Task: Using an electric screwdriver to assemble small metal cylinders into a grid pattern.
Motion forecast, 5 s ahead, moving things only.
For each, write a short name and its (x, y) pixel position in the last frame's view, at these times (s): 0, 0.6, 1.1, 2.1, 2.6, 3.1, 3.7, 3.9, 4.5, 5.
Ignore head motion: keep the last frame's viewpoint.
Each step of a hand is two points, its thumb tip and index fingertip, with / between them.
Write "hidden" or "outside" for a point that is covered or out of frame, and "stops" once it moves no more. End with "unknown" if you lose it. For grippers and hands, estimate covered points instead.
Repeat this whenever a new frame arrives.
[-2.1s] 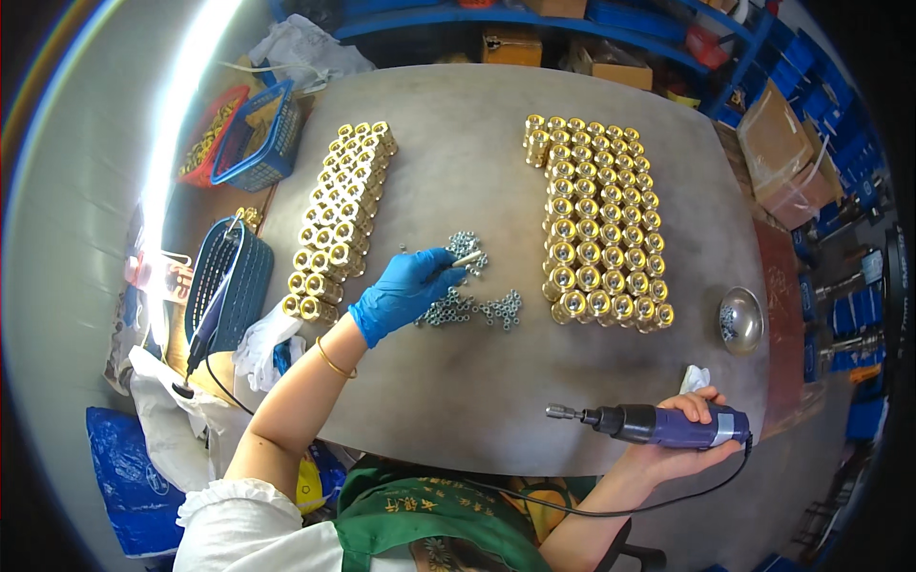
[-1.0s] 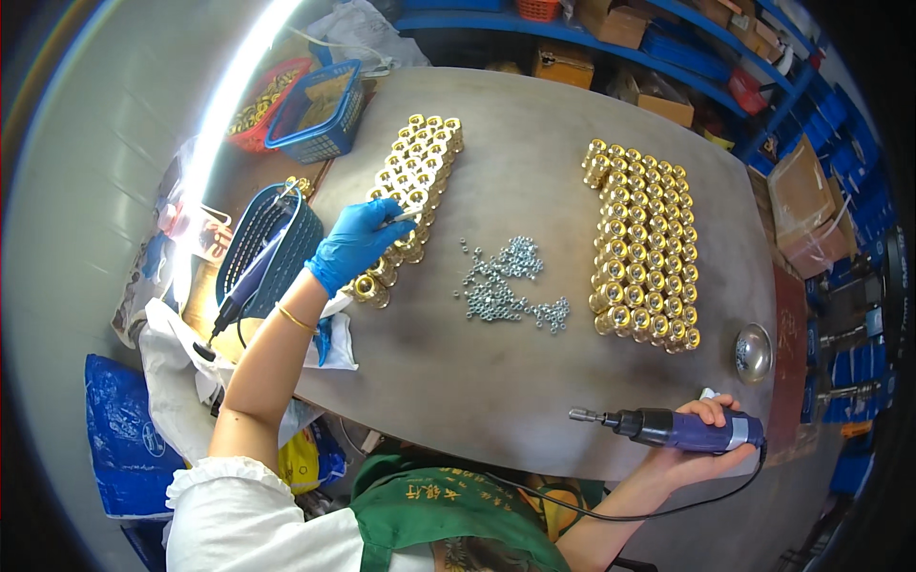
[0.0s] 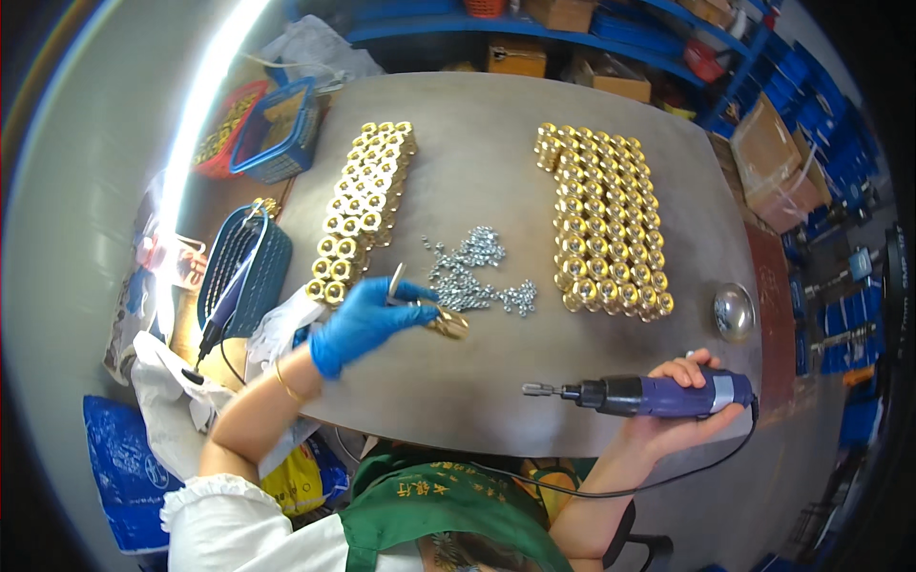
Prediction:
purple electric screwdriver: (651, 396) (661, 399) (658, 376) (680, 381) (672, 383) (671, 377) (653, 376) stops
small metal hand tool with white stick: (395, 286) (454, 351) (463, 329) (557, 149) (478, 218) (535, 334) (559, 348) (499, 275) (442, 232) (449, 236)
brass cylinder fitting: (448, 323) (524, 381) (530, 358) (547, 212) (549, 162) stops
left hand: (428, 310)/(430, 299) (500, 363)/(504, 362) (505, 337)/(510, 338) (552, 166)/(558, 127) (489, 230)/(472, 224) (546, 332)/(553, 335) (559, 351)/(577, 351) (502, 289)/(505, 288) (437, 239)/(435, 241) (445, 246)/(443, 245)
right hand: (742, 404)/(721, 360) (751, 414)/(726, 373) (742, 388)/(717, 349) (750, 392)/(738, 353) (750, 393)/(734, 351) (752, 392)/(735, 350) (725, 378)/(706, 346) stops

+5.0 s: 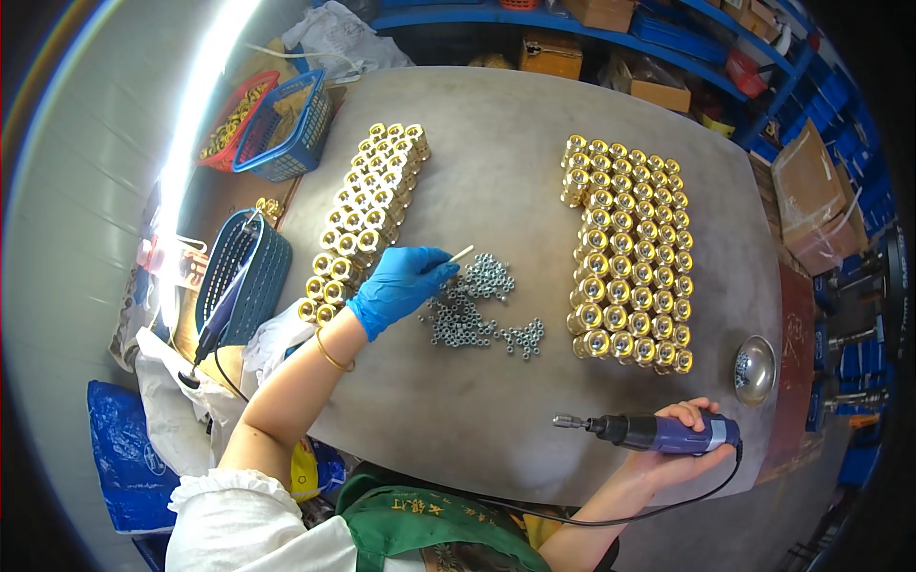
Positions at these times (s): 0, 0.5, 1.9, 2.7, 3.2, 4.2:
purple electric screwdriver: (655, 433) (658, 436) (649, 438) (647, 447) (659, 456) (693, 442)
small metal hand tool with white stick: (457, 257) (460, 253) (371, 221) (401, 313) (448, 380) (524, 217)
brass cylinder fitting: (369, 243) (369, 243) hidden (461, 363) (522, 424) (541, 246)
left hand: (451, 270)/(450, 266) (449, 258)/(449, 252) (380, 233)/(368, 223) (442, 341)/(445, 334) (496, 406)/(503, 401) (555, 269)/(523, 174)
right hand: (731, 443)/(718, 406) (736, 445)/(720, 410) (733, 441)/(714, 408) (740, 465)/(726, 421) (750, 483)/(736, 440) (760, 483)/(766, 424)

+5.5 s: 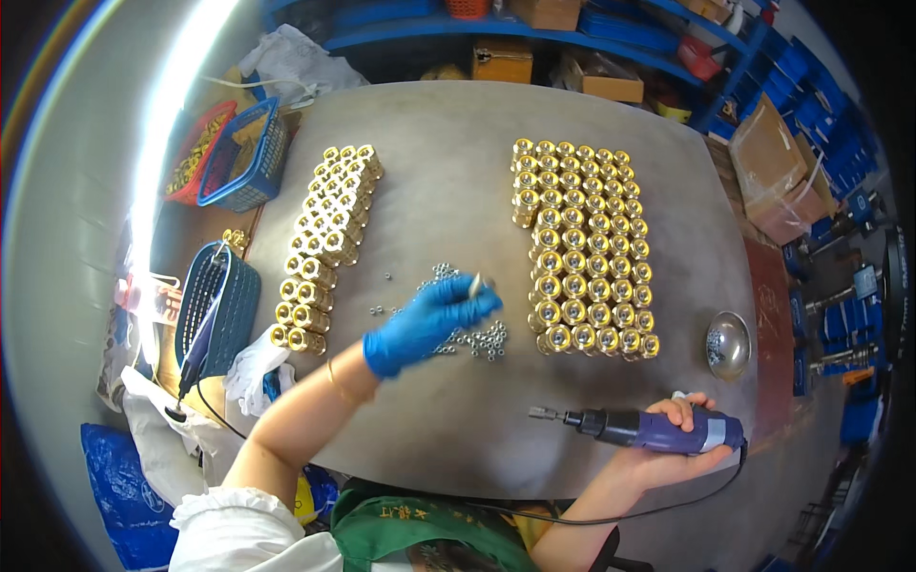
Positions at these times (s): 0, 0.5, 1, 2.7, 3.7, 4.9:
purple electric screwdriver: (644, 429) (634, 417) (634, 413) (631, 415) (636, 432) (661, 433)
small metal hand tool with white stick: (475, 287) (508, 396) (470, 270) (340, 229) (419, 380) (522, 204)
brass cylinder fitting: (334, 245) (334, 245) (334, 245) (331, 241) (494, 417) (518, 215)
left hand: (487, 303)/(494, 301) (507, 391)/(534, 388) (472, 284)/(478, 274) (350, 260)/(339, 228) (470, 398)/(476, 394) (518, 231)/(503, 148)
right hand: (730, 442)/(714, 398) (712, 428)/(694, 389) (708, 420)/(688, 390) (714, 417)/(689, 387) (734, 447)/(711, 407) (739, 455)/(731, 406)

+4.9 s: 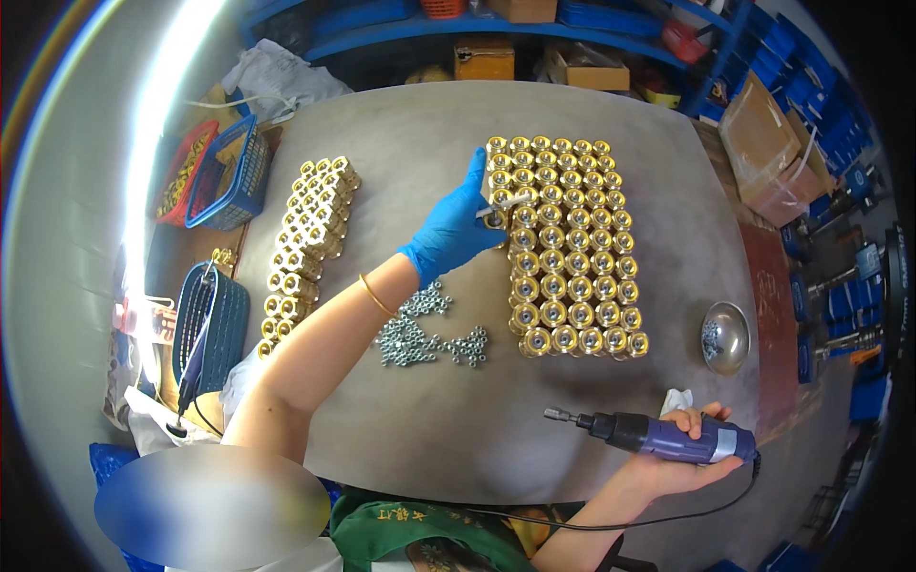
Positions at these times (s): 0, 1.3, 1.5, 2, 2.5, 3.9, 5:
purple electric screwdriver: (655, 436) (628, 425) (623, 422) (622, 412) (620, 412) (620, 416) (627, 433)
small metal hand tool with white stick: (501, 206) (477, 402) (480, 408) (438, 326) (354, 301) (335, 236) (401, 390)
brass cylinder fitting: (316, 237) (316, 237) (316, 237) (316, 237) (316, 237) (323, 254) (473, 421)
left hand: (500, 234)/(478, 151) (486, 407)/(509, 403) (485, 410)/(512, 401) (439, 344)/(452, 336) (352, 314)/(351, 318) (341, 258)/(334, 227) (447, 403)/(459, 405)
right hand: (738, 457)/(730, 405) (721, 434)/(699, 394) (713, 431)/(693, 392) (706, 416)/(681, 380) (706, 413)/(678, 377) (710, 412)/(682, 379) (736, 446)/(706, 405)

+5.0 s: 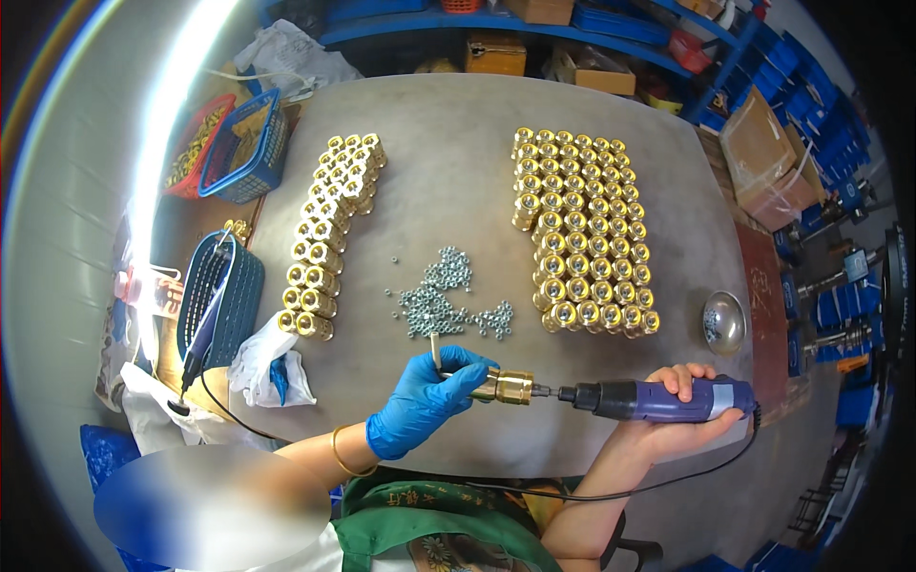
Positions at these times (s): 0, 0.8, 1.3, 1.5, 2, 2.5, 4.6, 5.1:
purple electric screwdriver: (644, 400) (670, 407) (658, 408) (654, 408) (640, 405) (637, 389) (629, 387) (626, 385)
small metal hand tool with white stick: (437, 357) (513, 231) (528, 203) (459, 226) (464, 247) (500, 360) (456, 226) (444, 214)
brass cylinder fitting: (510, 386) (505, 239) (524, 229) stops
left hand: (484, 369)/(492, 373) (516, 255)/(492, 164) (532, 222)/(535, 201) (475, 237)/(477, 224) (463, 265)/(458, 251) (508, 365)/(525, 362) (448, 234)/(445, 229) (448, 222)/(439, 234)
right hand: (742, 411)/(714, 373) (746, 432)/(738, 381) (736, 424)/(723, 381) (734, 423)/(721, 381) (731, 411)/(709, 373) (727, 400)/(704, 364) (707, 386)/(683, 357) (709, 382)/(680, 355)

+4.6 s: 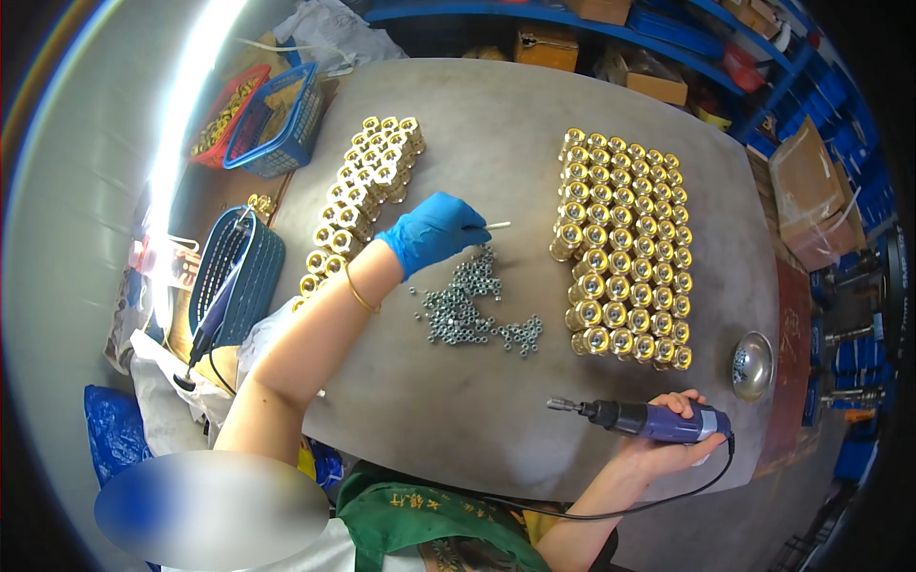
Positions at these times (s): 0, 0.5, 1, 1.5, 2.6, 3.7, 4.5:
purple electric screwdriver: (647, 420) (644, 419) (647, 416) (646, 417) (663, 451) (686, 497) (677, 520)
small metal hand tool with white stick: (491, 227) (480, 213) (432, 175) (392, 158) (465, 372) (541, 391) (513, 381)
brass cylinder fitting: (385, 177) (385, 177) (384, 174) (383, 171) (533, 419) hidden (509, 403)
left hand: (482, 235)/(479, 229) (483, 223)/(472, 233) (434, 190)/(428, 188) (398, 171)/(384, 162) (507, 397)/(513, 396) (532, 403)/(516, 381) (500, 409)/(524, 382)
right hand: (725, 433)/(706, 398) (727, 429)/(704, 396) (728, 426)/(704, 393) (728, 427)/(704, 394) (748, 477)/(734, 436) (749, 552)/(774, 466) (743, 558)/(763, 493)

